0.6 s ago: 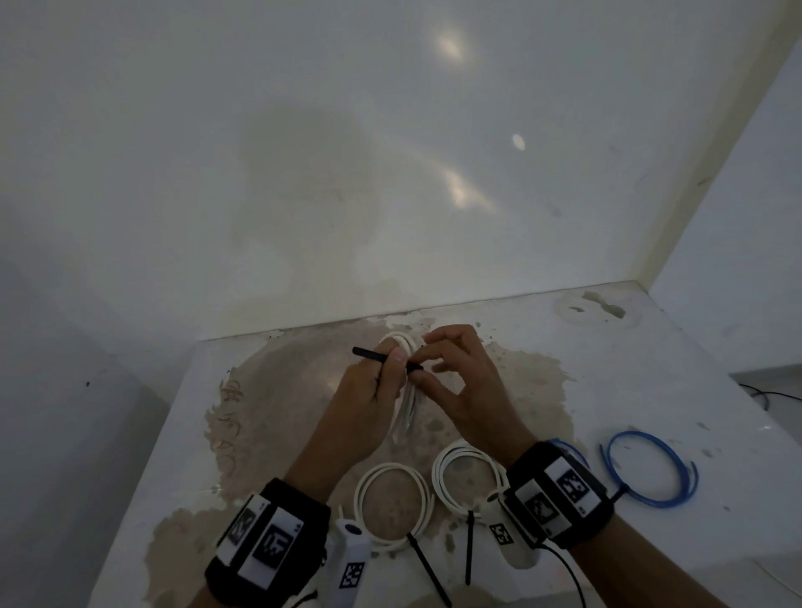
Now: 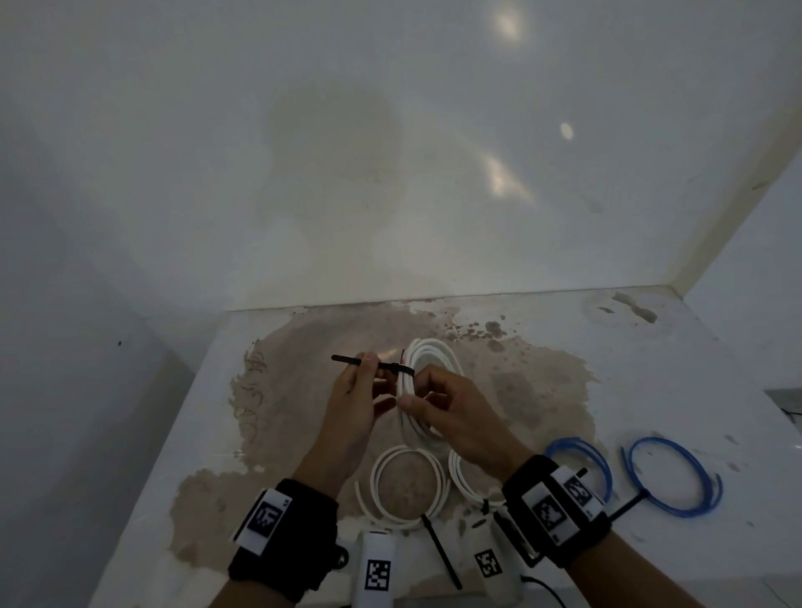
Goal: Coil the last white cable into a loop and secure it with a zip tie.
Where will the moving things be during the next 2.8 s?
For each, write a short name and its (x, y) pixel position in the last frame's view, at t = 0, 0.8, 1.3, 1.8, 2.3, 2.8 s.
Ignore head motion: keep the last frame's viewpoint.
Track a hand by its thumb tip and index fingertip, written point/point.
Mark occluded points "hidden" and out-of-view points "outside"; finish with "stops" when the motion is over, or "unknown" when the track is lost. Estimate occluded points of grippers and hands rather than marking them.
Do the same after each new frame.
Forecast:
white cable coil with black zip tie: (427, 382) (363, 363) (361, 382) (354, 384) (314, 472) (315, 491)
left hand: (372, 352)/(396, 368) (362, 371)/(381, 368) (369, 376)/(388, 383) (346, 366)/(358, 371) (283, 440)/(288, 460) (283, 471)/(247, 477)
right hand: (399, 398)/(416, 406) (361, 403)/(376, 402) (367, 414)/(374, 409) (379, 415)/(386, 415) (434, 485)/(435, 496) (492, 502)/(486, 510)

